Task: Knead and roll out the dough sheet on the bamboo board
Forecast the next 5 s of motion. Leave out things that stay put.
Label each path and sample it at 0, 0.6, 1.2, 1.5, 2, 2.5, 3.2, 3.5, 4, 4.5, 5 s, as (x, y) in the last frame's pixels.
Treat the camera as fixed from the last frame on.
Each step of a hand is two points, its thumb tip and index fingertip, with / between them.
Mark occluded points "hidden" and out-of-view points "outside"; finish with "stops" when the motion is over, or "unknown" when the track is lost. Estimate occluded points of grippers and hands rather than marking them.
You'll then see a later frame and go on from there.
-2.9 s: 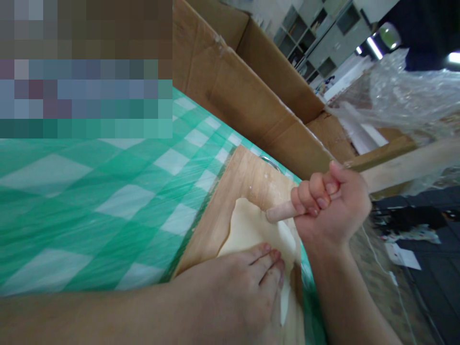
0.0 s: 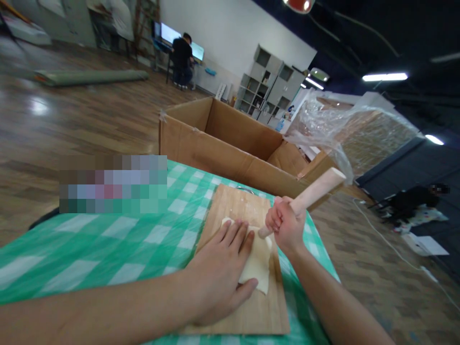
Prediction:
wooden rolling pin: (302, 202) (293, 193) (261, 204) (225, 243) (231, 234) (284, 199) (244, 192) (232, 190) (251, 189) (259, 191) (252, 208)
pale dough sheet: (252, 255) (255, 255) (262, 288) (262, 288) (262, 288) (252, 282) (218, 269) (224, 275) (222, 273) (227, 274) (226, 289)
left hand: (259, 281)/(256, 237) (255, 283)/(256, 237) (213, 215)/(220, 195) (214, 229)/(219, 206) (210, 284)/(224, 247) outside/(262, 295) outside/(260, 303) outside/(257, 305) outside/(257, 304) outside/(258, 307) outside/(262, 329)
right hand: (279, 196)/(285, 216) (270, 192)/(277, 212) (261, 212)/(265, 222) (232, 256)/(235, 248) (240, 247)/(238, 236) (254, 196)/(265, 220) (213, 202)/(227, 220) (207, 200)/(222, 217) (224, 193)/(236, 211) (228, 193)/(242, 212) (216, 217)/(233, 236)

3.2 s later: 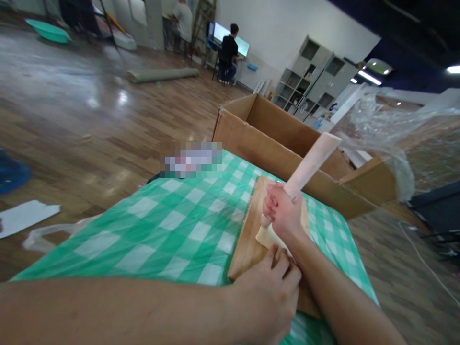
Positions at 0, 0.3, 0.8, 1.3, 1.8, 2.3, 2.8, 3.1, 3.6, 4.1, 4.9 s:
wooden rolling pin: (297, 182) (286, 179) (303, 181) (312, 183) (304, 196) (304, 195) (309, 197) (290, 193) (314, 195) (312, 203) (313, 213)
pale dough sheet: (273, 239) (279, 244) (276, 242) (281, 244) (280, 255) (277, 253) (278, 254) (283, 248) (283, 256) (277, 255) (289, 266)
left hand: (297, 320)/(295, 282) (298, 318)/(291, 283) (299, 319)/(292, 282) (298, 320)/(292, 284) (297, 335)/(296, 303) (296, 335)/(295, 303) (297, 337)/(295, 304) (297, 336)/(295, 308) (296, 337)/(299, 297) (296, 337)/(296, 306) outside
right hand: (268, 186)/(278, 203) (264, 184)/(274, 200) (277, 180)/(285, 198) (282, 181)/(291, 200) (272, 198)/(283, 217) (274, 193)/(283, 213) (273, 194)/(282, 215) (256, 200)/(269, 220) (286, 190)/(294, 211) (272, 200)/(282, 223) (277, 211)/(285, 237)

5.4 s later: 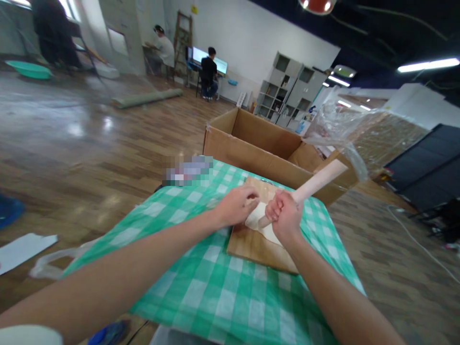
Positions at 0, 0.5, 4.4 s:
wooden rolling pin: (302, 194) (279, 195) (322, 202)
pale dough sheet: (270, 227) (267, 234) (269, 217)
left hand: (257, 197)/(258, 198) (254, 217)/(259, 203) unknown
right hand: (273, 190)/(280, 206) (253, 199)/(262, 216) (293, 203)/(301, 220)

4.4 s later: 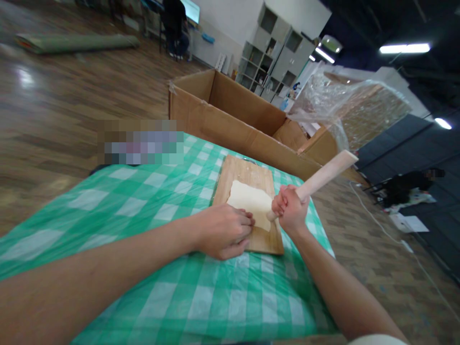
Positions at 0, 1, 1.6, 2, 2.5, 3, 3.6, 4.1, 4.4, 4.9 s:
wooden rolling pin: (310, 187) (297, 184) (289, 171) (270, 159) (247, 150) (263, 147) (264, 145) (277, 153) (287, 153) (303, 165)
pale dough sheet: (252, 204) (251, 205) (247, 204) (247, 208) (245, 211) (246, 209) (246, 209) (250, 208) stops
right hand: (279, 188)/(287, 206) (271, 186)/(279, 202) (263, 175)/(272, 191) (244, 161)/(253, 178) (227, 158)/(237, 173) (239, 150)/(247, 164) (245, 149)/(253, 163) (257, 156)/(265, 169) (264, 158)/(272, 171) (282, 165)/(289, 179)

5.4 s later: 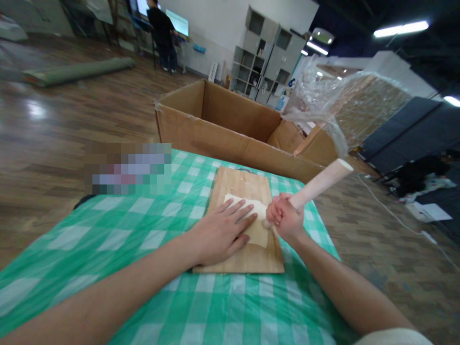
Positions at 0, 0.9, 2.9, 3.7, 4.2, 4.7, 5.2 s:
wooden rolling pin: (305, 195) (290, 184) (242, 201) (241, 194) (241, 199) (235, 199) (236, 191)
pale dough sheet: (250, 221) (245, 218) (237, 217) (237, 215) (238, 218) (236, 218) (233, 216)
left hand: (250, 238)/(259, 218) (228, 215)/(230, 196) (240, 183)/(237, 178) (242, 173)/(238, 166) (240, 187)/(238, 175) (224, 186)/(227, 178) (228, 172)/(231, 168)
right hand: (277, 195)/(287, 212) (271, 191)/(279, 203) (254, 200)/(254, 192) (257, 178)/(259, 180) (253, 191)/(255, 190) (249, 198)/(252, 188) (247, 182)/(252, 175)

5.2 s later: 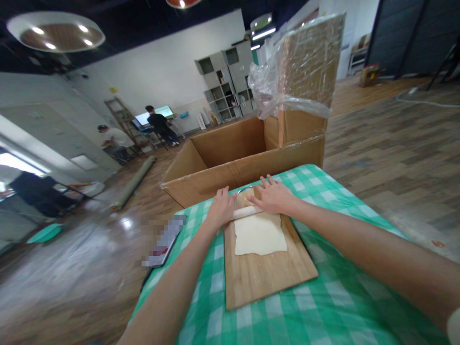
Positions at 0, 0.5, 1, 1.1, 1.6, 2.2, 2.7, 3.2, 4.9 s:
wooden rolling pin: (249, 211) (252, 229) (250, 211) (250, 211) (256, 231) (248, 209) (253, 223) (251, 212) (255, 227)
left hand: (233, 199)/(235, 193) (232, 227)/(230, 215) (236, 199)/(237, 192) (235, 200)/(236, 193) (241, 242)/(234, 220) (234, 200)/(236, 194) (240, 224)/(231, 207) (239, 203)/(238, 196) (250, 237)/(237, 214)
right hand: (249, 200)/(255, 188) (259, 241)/(256, 215) (253, 202)/(259, 193) (253, 201)/(259, 193) (266, 245)/(262, 215) (248, 196)/(252, 189) (255, 226)/(255, 201) (254, 204)/(255, 199) (265, 245)/(265, 213)

